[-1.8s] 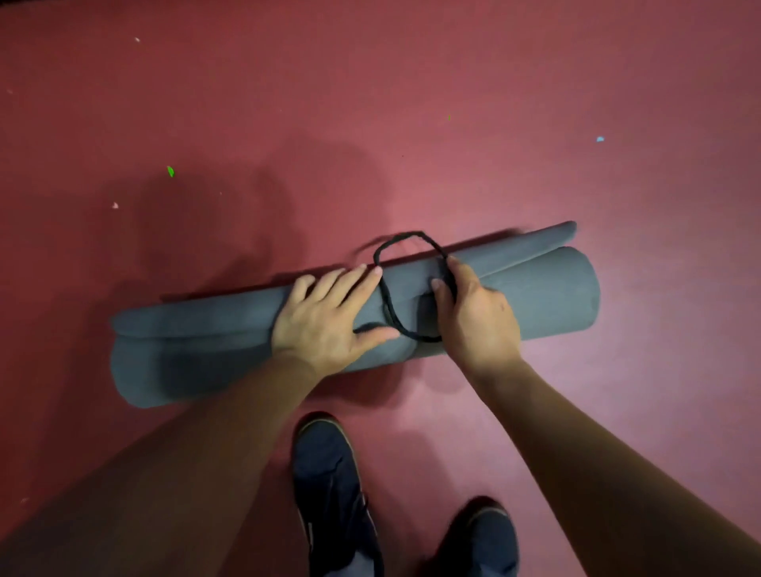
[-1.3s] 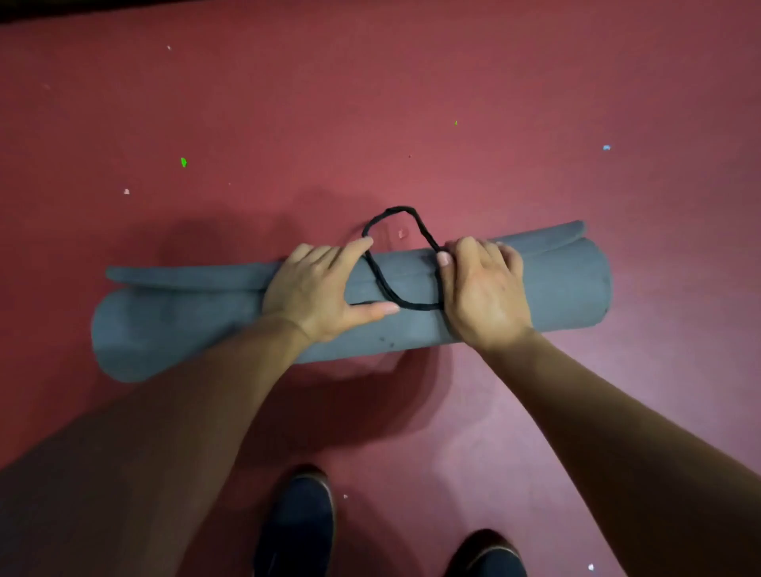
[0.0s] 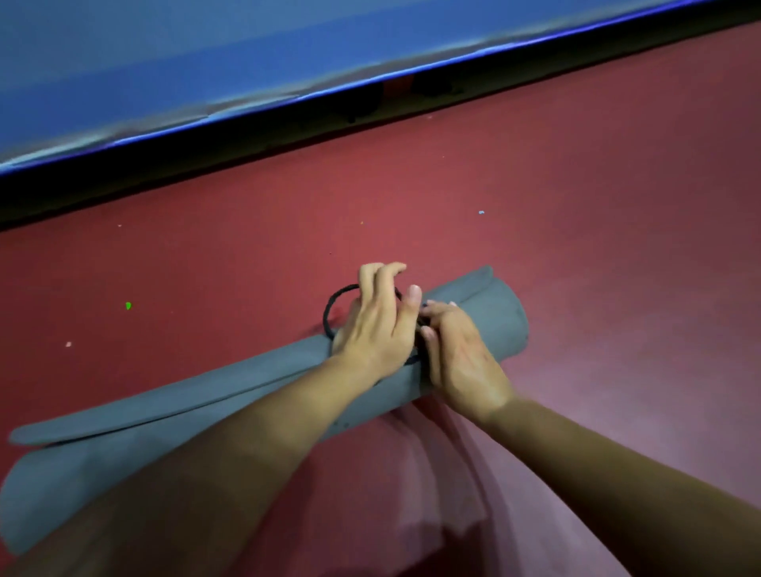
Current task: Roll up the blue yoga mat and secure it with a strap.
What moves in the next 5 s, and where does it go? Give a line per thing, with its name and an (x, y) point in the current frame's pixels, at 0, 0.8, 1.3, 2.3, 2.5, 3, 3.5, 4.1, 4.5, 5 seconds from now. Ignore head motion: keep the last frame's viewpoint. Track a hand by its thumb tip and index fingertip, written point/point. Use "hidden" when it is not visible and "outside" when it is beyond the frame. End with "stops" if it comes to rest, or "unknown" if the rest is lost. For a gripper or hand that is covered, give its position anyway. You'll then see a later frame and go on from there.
rolled blue-gray yoga mat: (285, 395) (280, 392) (288, 393) (300, 373) (336, 368) (360, 394) (369, 398) (376, 399) (385, 400) (391, 392)
black elastic strap loop: (371, 321) (381, 323) (381, 322) (432, 323) (459, 324) (473, 339) (475, 332) (481, 337) (485, 341) (480, 326)
left hand: (417, 288)/(406, 272) (420, 300)/(412, 289) (428, 305)/(415, 298) (465, 292)/(443, 293) (480, 296)/(461, 292) (507, 332)/(476, 294) (496, 289)/(474, 295) (522, 282)/(477, 303) (510, 287)/(473, 300) (529, 278)/(473, 287)
right hand: (427, 327)/(422, 325) (416, 313)/(433, 310) (421, 304)/(429, 308) (482, 306)/(480, 302) (518, 306)/(518, 316) (530, 313)/(531, 328) (538, 303)/(540, 321) (545, 318)/(543, 340) (549, 333)/(537, 354) (542, 327)/(530, 351)

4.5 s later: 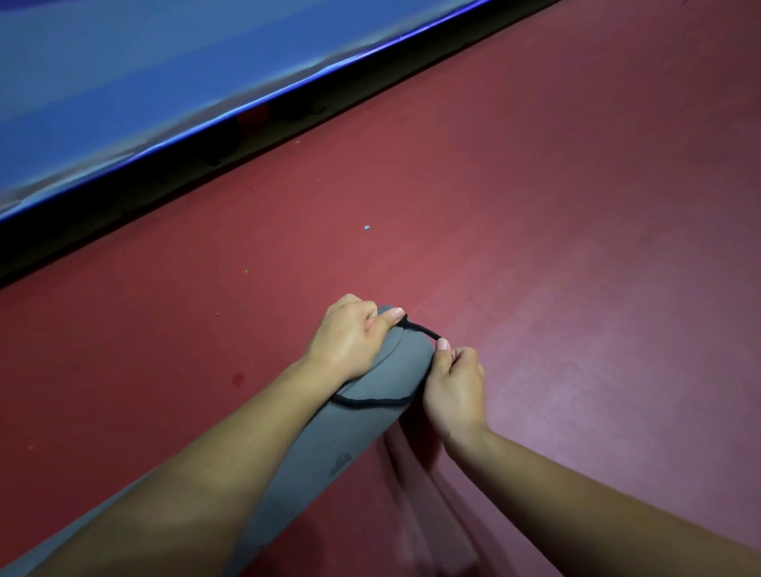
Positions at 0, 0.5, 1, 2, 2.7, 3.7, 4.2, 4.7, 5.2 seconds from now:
rolled blue-gray yoga mat: (291, 476) (298, 462) outside hidden hidden hidden hidden hidden hidden
black elastic strap loop: (386, 369) (379, 354) (53, 236) hidden hidden hidden hidden hidden hidden
left hand: (395, 307)/(360, 333) (408, 294)/(361, 317) outside/(35, 94) unknown
right hand: (445, 339)/(441, 364) (439, 334)/(435, 362) (171, 137)/(181, 188) unknown

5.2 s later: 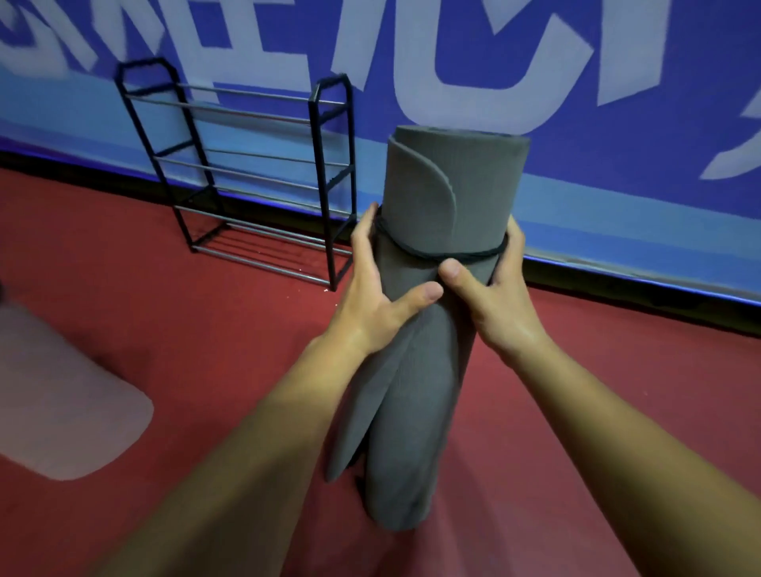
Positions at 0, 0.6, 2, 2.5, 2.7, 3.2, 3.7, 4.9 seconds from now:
rolled blue-gray yoga mat: (428, 327) (417, 367) (377, 334) (381, 333) (387, 331) (383, 335) (384, 326) (386, 316)
black elastic strap loop: (440, 255) (440, 231) (380, 236) (382, 263) (387, 272) (385, 284) (381, 301) (385, 361)
left hand: (444, 277)/(376, 208) (406, 278)/(369, 221) (352, 234)/(322, 198) (351, 258)/(319, 214) (361, 261)/(342, 227) (362, 284)/(343, 243) (363, 281)/(336, 240) (367, 359)/(343, 312)
right hand: (442, 264)/(491, 210) (415, 322)/(495, 252) (394, 238)/(432, 239) (387, 258)/(452, 204) (391, 273)/(435, 239) (387, 281)/(446, 221) (379, 294)/(425, 247) (376, 387)/(409, 324)

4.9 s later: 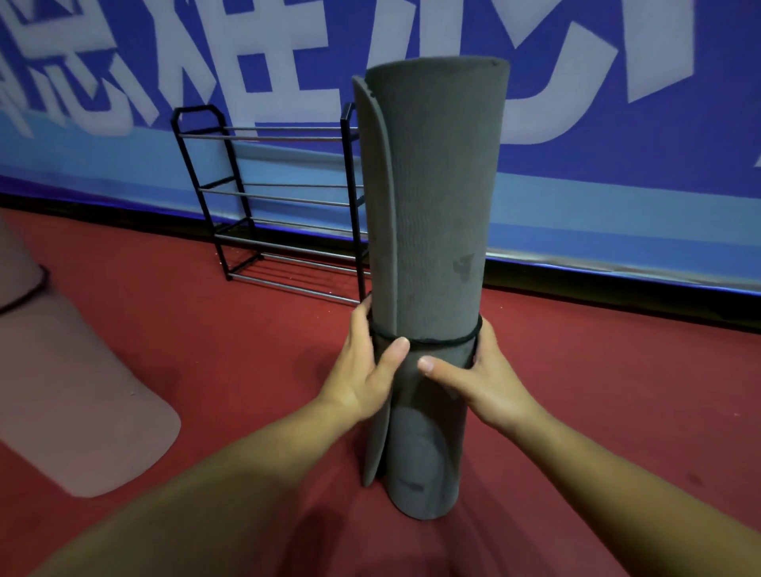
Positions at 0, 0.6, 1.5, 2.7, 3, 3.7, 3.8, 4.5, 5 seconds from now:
rolled blue-gray yoga mat: (426, 292) (439, 286) (440, 298) (454, 307) stops
black elastic strap loop: (426, 341) (431, 359) (426, 351) (434, 406) (436, 418) (433, 443) (433, 441) (438, 442) (432, 453)
left hand: (407, 335)/(378, 296) (411, 353)/(378, 314) (402, 338)/(389, 305) (420, 388)/(392, 346) (416, 404)/(387, 359) (419, 440)/(390, 388) (420, 433)/(391, 383) (417, 417)/(389, 377) (426, 416)/(383, 361)
right hand: (418, 365)/(451, 304) (430, 367)/(481, 312) (433, 353)/(476, 311) (432, 395)/(475, 342) (429, 431)/(469, 365) (427, 451)/(458, 393) (425, 447)/(458, 389) (422, 446)/(465, 383) (420, 444)/(463, 377)

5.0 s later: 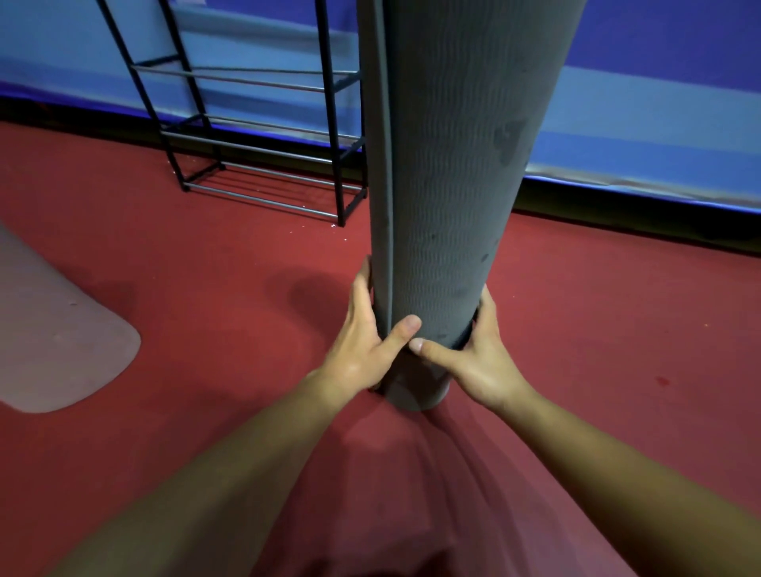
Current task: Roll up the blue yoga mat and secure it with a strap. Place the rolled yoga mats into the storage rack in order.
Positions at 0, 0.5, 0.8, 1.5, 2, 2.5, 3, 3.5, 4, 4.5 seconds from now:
rolled blue-gray yoga mat: (449, 190) (454, 157) (467, 112) outside outside outside outside outside outside hidden
black elastic strap loop: (422, 355) (428, 351) (440, 319) outside outside outside outside outside outside hidden
left hand: (418, 316)/(368, 261) (441, 242)/(368, 200) (449, 228)/(364, 179) outside outside outside outside outside outside unknown
right hand: (410, 344)/(458, 277) (464, 236)/(492, 213) (477, 209)/(513, 197) outside outside outside outside outside outside outside

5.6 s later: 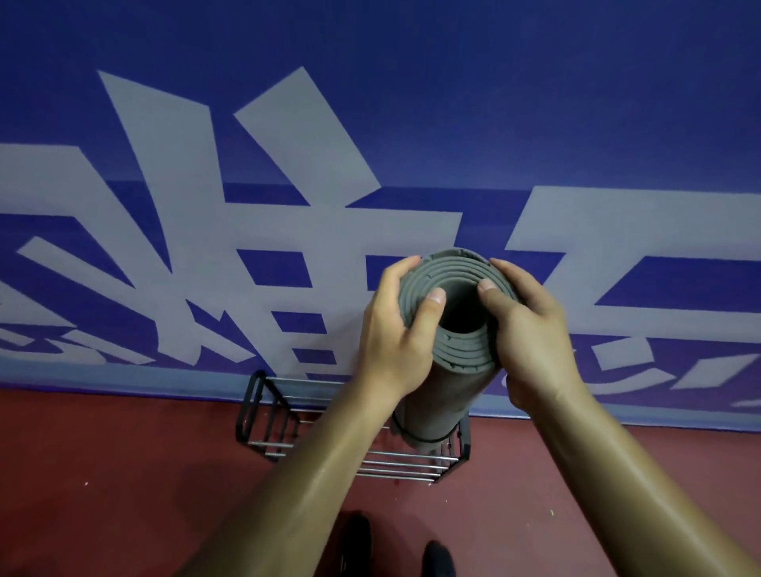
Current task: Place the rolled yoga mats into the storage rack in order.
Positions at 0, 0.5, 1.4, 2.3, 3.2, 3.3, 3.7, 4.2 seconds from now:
rolled blue-gray yoga mat: (449, 355) (451, 362) (448, 386) (444, 414) (437, 415) stops
black elastic strap loop: (426, 439) (418, 420) hidden hidden hidden hidden hidden hidden
left hand: (436, 288)/(421, 258) (442, 316)/(429, 296) (437, 358)/(427, 346) (435, 397)/(425, 384) (427, 393)/(423, 376) (422, 394)/(419, 378) (416, 408)/(413, 390) (450, 442)/(434, 423)
right hand: (484, 283)/(486, 261) (481, 318)/(485, 298) (463, 361)/(467, 348) (455, 395)/(459, 384) (445, 394)/(448, 381) (442, 398)/(444, 385) (439, 408)/(444, 392) (460, 427)/(457, 405)

